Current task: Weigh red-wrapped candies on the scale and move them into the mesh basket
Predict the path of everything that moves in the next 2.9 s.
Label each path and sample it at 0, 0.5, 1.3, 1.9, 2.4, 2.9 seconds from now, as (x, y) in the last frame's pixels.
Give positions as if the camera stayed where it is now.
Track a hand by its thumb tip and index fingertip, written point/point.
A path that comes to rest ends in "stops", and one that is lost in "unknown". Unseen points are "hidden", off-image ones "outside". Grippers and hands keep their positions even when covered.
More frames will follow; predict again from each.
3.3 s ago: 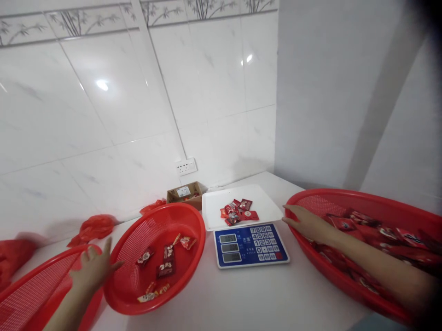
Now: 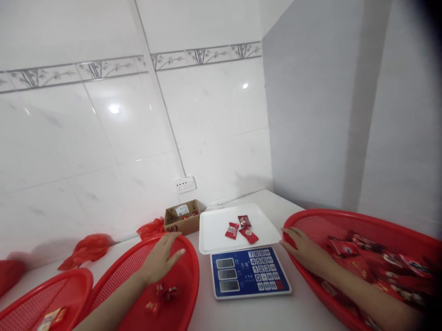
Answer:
second handful of red-wrapped candies: (242, 230) (248, 231) (224, 225) (152, 304) (154, 290) (154, 290)
left hand: (183, 249)/(183, 235) (261, 241)/(250, 218) (230, 223)/(228, 226) (156, 285)/(160, 265) unknown

